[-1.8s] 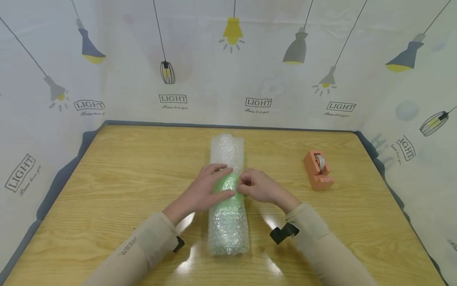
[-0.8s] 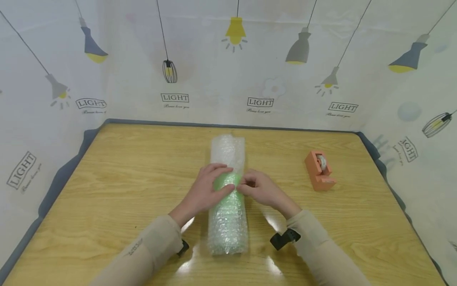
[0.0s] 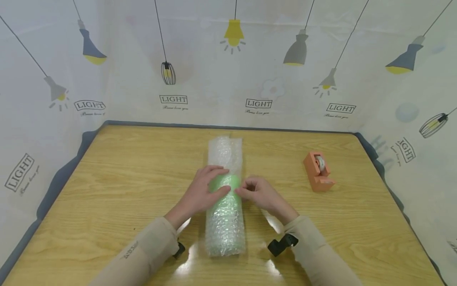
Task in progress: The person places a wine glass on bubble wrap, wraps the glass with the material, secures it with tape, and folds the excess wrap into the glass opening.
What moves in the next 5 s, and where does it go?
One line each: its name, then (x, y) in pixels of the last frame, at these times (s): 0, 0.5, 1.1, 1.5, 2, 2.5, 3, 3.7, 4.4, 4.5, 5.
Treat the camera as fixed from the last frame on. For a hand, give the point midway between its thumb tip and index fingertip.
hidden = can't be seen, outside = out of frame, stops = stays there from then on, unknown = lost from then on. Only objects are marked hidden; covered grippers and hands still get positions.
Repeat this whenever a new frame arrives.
green glass wrapped in bubble wrap: (225, 199) (225, 200) (223, 199) (221, 200) (220, 200) (219, 199) (219, 200) (222, 193) (225, 184) (226, 182) (229, 175)
left hand: (230, 177) (230, 178) (229, 178) (225, 178) (224, 178) (218, 174) (213, 181) (218, 175) (221, 166) (222, 164) (224, 159)
right hand: (239, 191) (240, 192) (237, 191) (237, 192) (236, 191) (232, 189) (230, 186) (233, 179) (236, 169) (236, 168) (239, 163)

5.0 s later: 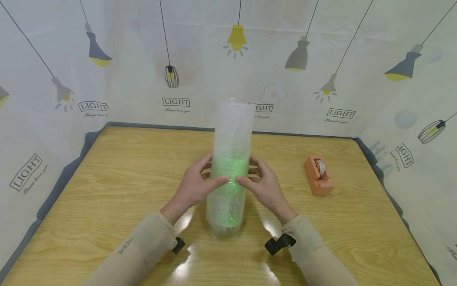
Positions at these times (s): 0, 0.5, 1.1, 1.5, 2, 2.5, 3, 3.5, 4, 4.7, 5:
right hand: (240, 166) (242, 164) (242, 164) (241, 167) (241, 168) (243, 162) (239, 158) (239, 158) (239, 158) (236, 156) (235, 157)

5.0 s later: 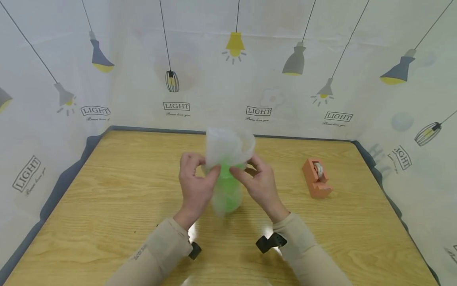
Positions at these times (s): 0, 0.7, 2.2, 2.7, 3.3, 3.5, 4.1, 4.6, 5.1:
left hand: (216, 165) (216, 162) (216, 154) (219, 152) (223, 160) (223, 162) (218, 163) (220, 164) (225, 171)

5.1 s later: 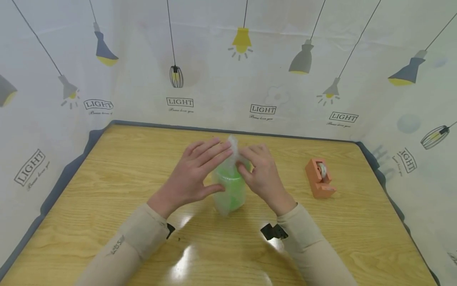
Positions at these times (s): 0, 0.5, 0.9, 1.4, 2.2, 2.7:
left hand: (229, 170) (229, 172) (227, 172) (228, 176) (232, 179) (230, 183)
right hand: (237, 157) (239, 155) (235, 168) (235, 174) (236, 177) (238, 178)

